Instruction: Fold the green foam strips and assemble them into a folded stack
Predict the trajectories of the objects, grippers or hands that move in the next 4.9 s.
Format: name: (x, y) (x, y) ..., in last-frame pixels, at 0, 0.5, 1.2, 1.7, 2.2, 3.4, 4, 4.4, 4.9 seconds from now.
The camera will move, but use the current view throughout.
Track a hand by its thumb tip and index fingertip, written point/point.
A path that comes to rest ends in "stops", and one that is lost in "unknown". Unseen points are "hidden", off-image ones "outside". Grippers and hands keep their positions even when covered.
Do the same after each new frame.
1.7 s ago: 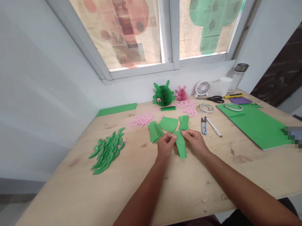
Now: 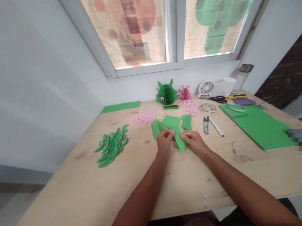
folded green strip: (179, 139) (178, 138) (183, 135) (182, 135) (179, 142) (173, 156) stops
left hand: (175, 131)/(173, 134) (173, 130)/(171, 133) (179, 132)/(179, 135) (180, 133)/(179, 137) (176, 130)/(174, 129) (170, 177)/(172, 162) stops
right hand: (180, 136)/(183, 142) (179, 138)/(185, 144) (183, 134)/(185, 139) (182, 134)/(186, 140) (179, 143)/(186, 146) (178, 151)/(183, 153) (169, 176)/(165, 163) (183, 170)/(178, 159) (189, 165)/(182, 157)

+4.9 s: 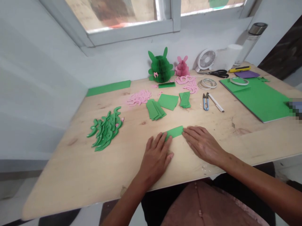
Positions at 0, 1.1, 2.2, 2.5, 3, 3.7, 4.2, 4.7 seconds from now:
left hand: (170, 153)/(172, 140) (178, 154)/(177, 138) (179, 155)/(177, 139) (180, 153)/(179, 135) (173, 155)/(168, 136) (170, 154)/(168, 138) (169, 156)/(167, 139) (166, 142)/(166, 133)
right hand: (189, 141)/(181, 135) (170, 151)/(164, 136) (182, 142)/(179, 129) (182, 143)/(178, 131) (182, 143)/(179, 131) (183, 144)/(179, 130) (182, 150)/(178, 133) (183, 149)/(179, 133)

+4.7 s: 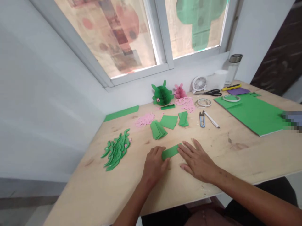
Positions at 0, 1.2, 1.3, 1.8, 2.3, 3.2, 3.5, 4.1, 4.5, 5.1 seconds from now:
folded green strip: (171, 151) (177, 132) (177, 130) (173, 129) (173, 129) (180, 131) stops
folded green strip: (183, 119) (183, 119) (183, 119) (182, 118) (177, 130) (181, 130) stops
left hand: (166, 159)/(166, 151) (177, 133)/(173, 130) (177, 130)/(174, 129) (171, 129)/(170, 130) (172, 128)/(172, 129) (179, 130)/(179, 131) (180, 131)/(181, 131) (180, 131)/(182, 130) (179, 130)/(181, 131) (178, 130)/(180, 132)
right hand: (182, 166)/(177, 151) (192, 141)/(188, 135) (190, 128)/(188, 125) (183, 119)/(185, 120) (178, 131)/(182, 134) (183, 127)/(183, 130) stops

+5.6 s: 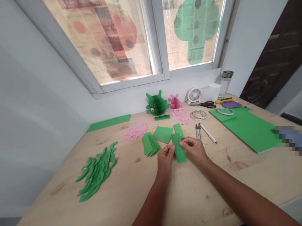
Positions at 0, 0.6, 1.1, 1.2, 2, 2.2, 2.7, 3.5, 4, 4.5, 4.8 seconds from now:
folded green strip: (179, 148) (179, 149) (179, 149) (179, 149) (180, 152) (180, 152) (179, 154) (183, 156) (189, 146) (189, 148) (180, 147)
folded green strip: (179, 148) (179, 148) (179, 148) (179, 149) (180, 151) (180, 151) (179, 153) (183, 155) (189, 146) (189, 148) (180, 147)
left hand: (175, 147)/(177, 150) (175, 147)/(176, 151) (176, 146)/(177, 150) (176, 146)/(176, 150) (176, 147)/(176, 150) (176, 147)/(176, 150) (175, 147)/(175, 149) (182, 150)/(182, 155) (186, 155)/(185, 161) (187, 156)/(186, 160) (177, 150)/(176, 158)
right hand: (179, 144)/(181, 147) (182, 141)/(184, 149) (182, 140)/(184, 148) (181, 141)/(182, 147) (180, 144)/(181, 147) (180, 143)/(181, 147) (179, 144)/(181, 148) (181, 143)/(182, 146) (188, 134)/(189, 136) (188, 134)/(189, 136) (186, 136)/(185, 141)

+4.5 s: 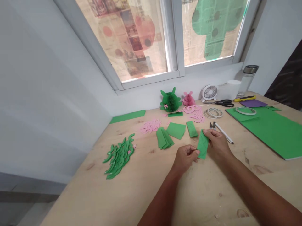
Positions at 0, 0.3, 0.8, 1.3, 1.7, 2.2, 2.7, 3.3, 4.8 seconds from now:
folded green strip: (203, 145) (193, 143) (165, 138) (164, 136) stops
folded green strip: (203, 145) (193, 143) (165, 138) (164, 136) stops
small green rectangular sheet: (176, 131) (176, 131) (176, 131) (176, 131) (177, 129) (176, 130) (183, 142) (188, 147) (185, 143)
left hand: (200, 152)/(198, 156) (190, 146)/(188, 153) (163, 142)/(159, 137) (163, 141)/(161, 138) (185, 139)/(182, 137) (180, 138)/(180, 139) (192, 148)/(194, 145) (176, 155)/(179, 150) (180, 149)/(171, 137)
right hand: (202, 131)/(203, 134) (200, 133)/(199, 138) (198, 135)/(195, 138) (201, 134)/(197, 136) (204, 132)/(200, 133) (204, 133)/(198, 134) (197, 146)/(189, 144) (196, 144)/(192, 144) (192, 144)/(193, 144)

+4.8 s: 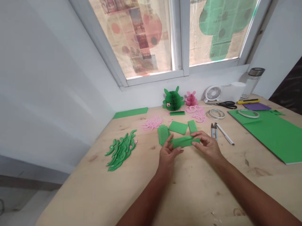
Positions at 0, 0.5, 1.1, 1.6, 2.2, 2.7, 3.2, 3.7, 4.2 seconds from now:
small green rectangular sheet: (185, 142) (185, 144) (184, 146) (182, 147) (183, 144) (185, 142) (184, 143) (191, 148) (193, 149)
left hand: (181, 147)/(172, 135) (181, 148)/(175, 137) (180, 147)/(176, 138) (179, 146)/(179, 146) (185, 147)/(185, 146) (190, 140)/(189, 140) (189, 143)/(188, 144) (195, 148)/(194, 146) (196, 150)/(196, 149)
right hand: (192, 143)/(193, 143) (191, 144)/(190, 136) (189, 146)/(190, 147) (187, 147)/(189, 149) (189, 144)/(189, 144) (190, 142)/(189, 143) (189, 143)/(188, 143) (191, 141)/(191, 142) (193, 140)/(192, 142)

